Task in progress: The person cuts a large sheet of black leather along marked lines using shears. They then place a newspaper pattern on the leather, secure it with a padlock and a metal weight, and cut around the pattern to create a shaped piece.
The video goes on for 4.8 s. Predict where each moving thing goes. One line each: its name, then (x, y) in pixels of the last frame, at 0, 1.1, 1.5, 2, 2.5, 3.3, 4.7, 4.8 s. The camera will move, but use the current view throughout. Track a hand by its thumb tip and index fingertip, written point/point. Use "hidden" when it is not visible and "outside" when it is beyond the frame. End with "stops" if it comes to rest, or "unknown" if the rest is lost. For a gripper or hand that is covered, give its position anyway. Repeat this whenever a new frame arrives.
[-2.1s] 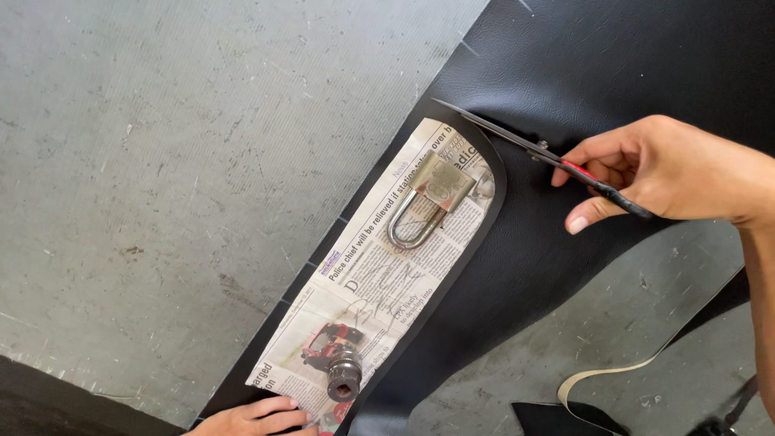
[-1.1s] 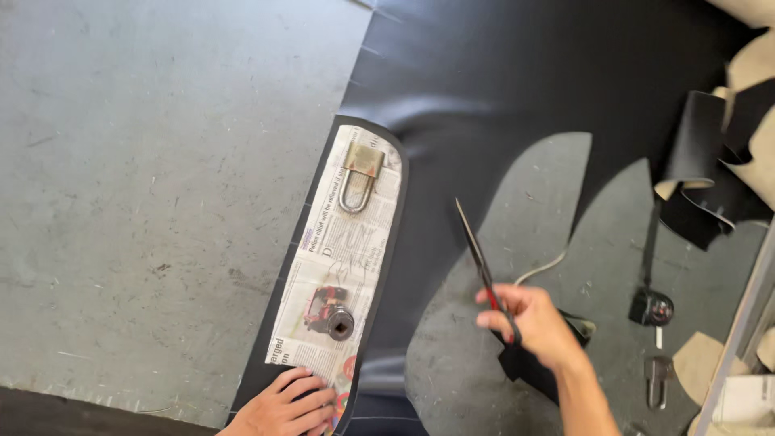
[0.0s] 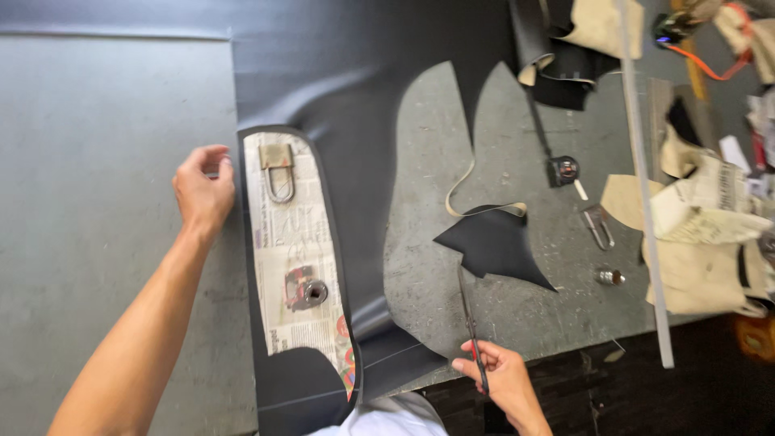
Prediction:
shears with red and black handles: (472, 333) (435, 386) (423, 343) (399, 307) (379, 361) outside outside outside
shaped black leather piece: (297, 276) (252, 253) (180, 249) (170, 277) (136, 297) (79, 295) stops
newspaper pattern: (294, 248) (243, 230) (157, 250) (145, 296) (120, 309) (108, 316) stops
brass padlock: (277, 168) (189, 168) (48, 262) (60, 378) (13, 403) (56, 394) stops
dark metal socket weight: (312, 292) (290, 264) (213, 231) (175, 250) (155, 264) hidden hidden hidden
left hand: (226, 157)/(225, 146) (151, 154)/(133, 138) outside (48, 420)/outside (150, 304)/(166, 284) (166, 329)/(249, 264) (178, 330)/(250, 264) (177, 329)/(250, 264)
right hand: (457, 365)/(462, 352) (409, 427)/(420, 411) (405, 385)/(416, 368) (391, 348)/(401, 332) (355, 402)/(367, 383) outside outside outside

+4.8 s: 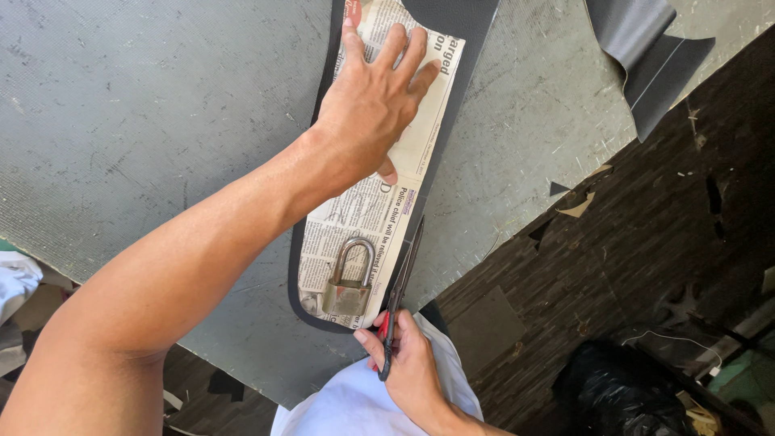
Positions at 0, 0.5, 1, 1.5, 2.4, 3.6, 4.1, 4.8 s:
shears with red and black handles: (397, 297) (396, 295) (399, 285) (404, 274) (413, 253) (423, 225) (429, 207) (437, 187)
right hand: (358, 335)/(375, 330) (359, 334)/(376, 331) (360, 324)/(380, 323) (364, 314)/(381, 310) (374, 290)/(392, 284) (386, 262)/(399, 259) (391, 243)/(405, 241) (396, 225)/(408, 227)

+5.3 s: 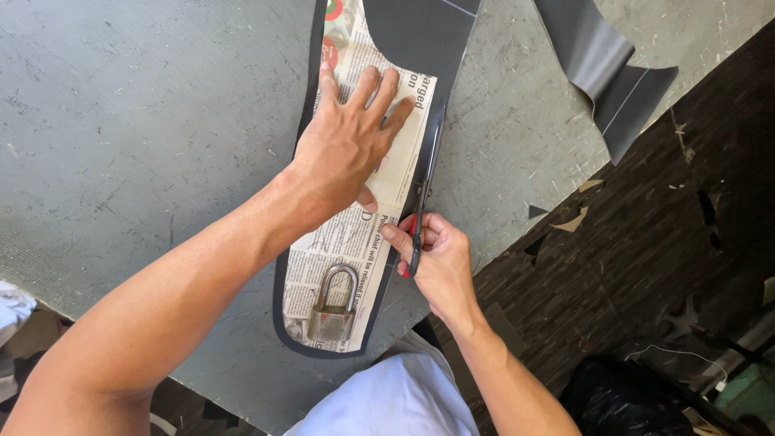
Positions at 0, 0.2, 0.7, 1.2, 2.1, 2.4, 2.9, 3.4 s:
shears with red and black handles: (424, 194) (425, 190) (430, 173) (437, 151) (450, 102) (453, 91) (456, 79) (484, 71)
left hand: (367, 212)/(406, 94) (367, 214)/(406, 96) (367, 217)/(406, 98) (366, 214)/(405, 98) (365, 216)/(407, 99) (366, 217)/(405, 99) (362, 214)/(403, 99) (396, 205)/(407, 96)
right hand: (385, 229)/(397, 232) (385, 227)/(398, 233) (391, 209)/(402, 214) (399, 185)/(411, 194) (412, 134)/(424, 148) (418, 120)/(430, 138) (418, 104)/(430, 120) (454, 94)/(458, 108)

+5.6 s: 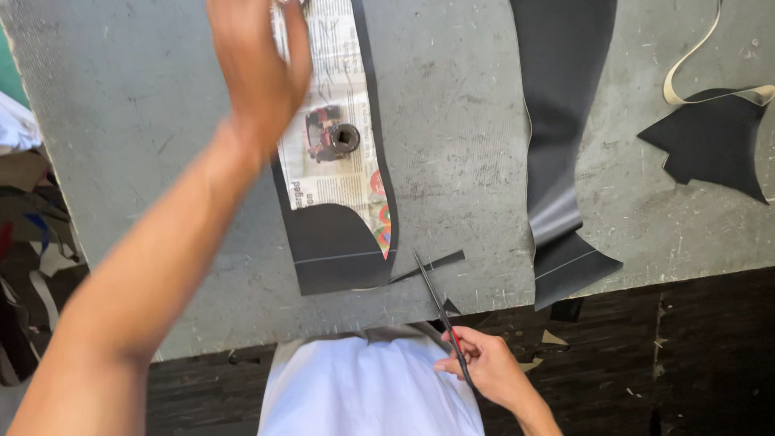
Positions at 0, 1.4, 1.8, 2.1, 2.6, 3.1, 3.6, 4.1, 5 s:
shears with red and black handles: (444, 317) (431, 333) (431, 333) (431, 331) (429, 314) (432, 295) (431, 275) (429, 251) (393, 243)
shaped black leather piece: hidden (328, 153) (328, 153) (328, 153) (328, 153) (330, 145) (332, 142) (324, 132) (318, 125)
newspaper pattern: hidden (323, 135) (323, 135) (323, 135) (323, 135) (321, 121) (320, 115) (313, 104) (307, 98)
right hand: (436, 369)/(443, 341) (421, 384)/(429, 358) (419, 384)/(432, 364) (420, 380)/(431, 359) (426, 369)/(437, 346) (440, 348)/(449, 325) (450, 323)/(456, 302) (459, 294)/(460, 269) (426, 279)/(427, 255)

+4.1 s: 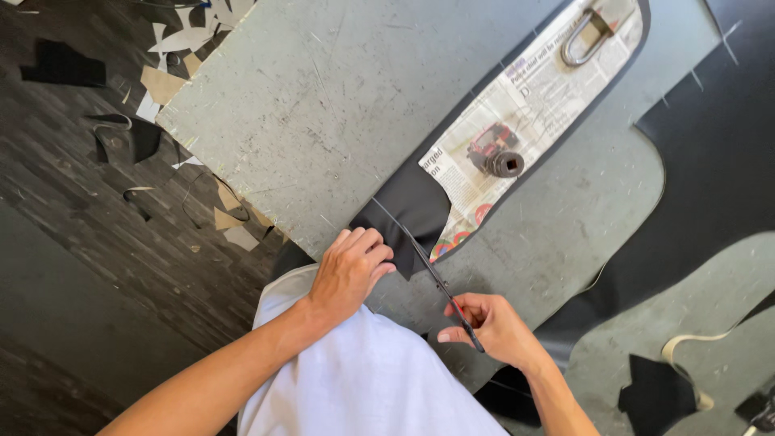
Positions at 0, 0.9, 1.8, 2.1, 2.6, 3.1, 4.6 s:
shears with red and black handles: (444, 288) (432, 258) (427, 268) (414, 256) (407, 259) (452, 277) (506, 304)
shaped black leather piece: (496, 145) (498, 137) (499, 144) (501, 137) (501, 137) (485, 163) (485, 163)
newspaper pattern: (518, 124) (518, 116) (514, 131) (515, 124) (514, 123) (496, 146) (496, 146)
curved black leather offcut: hidden hidden (362, 246) (377, 240) (372, 238) (283, 185) hidden
left hand: (391, 269)/(387, 259) (393, 269)/(388, 259) (372, 223)/(350, 190) (361, 202)/(353, 200) (355, 203)/(347, 203) (253, 169)/(244, 164) (416, 245)/(433, 197)
right hand: (439, 338)/(451, 322) (434, 306)/(446, 290) (421, 311)/(435, 293) (408, 296)/(421, 279) (398, 300)/(413, 282) (433, 312)/(446, 291) (454, 318)/(498, 315)

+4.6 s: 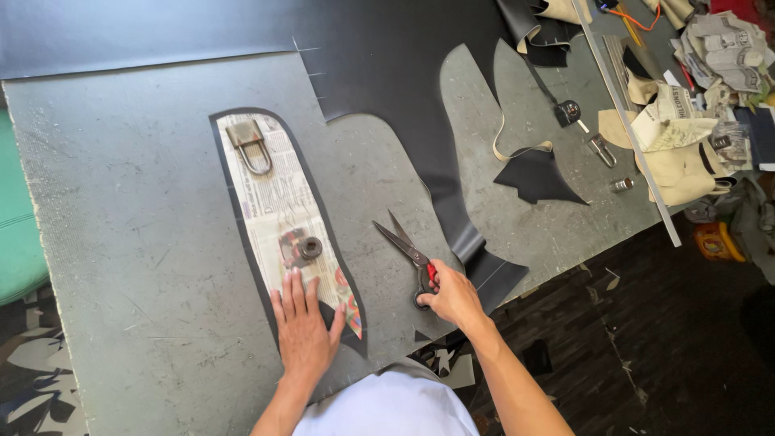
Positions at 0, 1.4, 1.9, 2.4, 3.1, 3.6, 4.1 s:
shears with red and black handles: (417, 259) (460, 219) stops
shaped black leather piece: (288, 233) (288, 233) (288, 233) (288, 233) (288, 233) (293, 255) (338, 242)
newspaper pattern: (282, 218) (282, 218) (282, 218) (282, 218) (282, 218) (286, 241) (328, 252)
brass padlock: (248, 144) (247, 153) (362, 167) stops
dark metal socket weight: (309, 248) (411, 224) (423, 200) stops
left hand: (344, 308)/(312, 279) (262, 163)/(227, 150) (357, 179)/(336, 158) (268, 345)/(251, 339) (264, 256)/(217, 254) (266, 252)/(227, 252) (275, 258)/(261, 251)
right hand: (418, 301)/(431, 264) (395, 240)/(399, 211) (410, 212)/(412, 185) (369, 252)/(361, 226) (441, 232)/(436, 219) (454, 264)/(454, 246) (543, 191)/(543, 180)

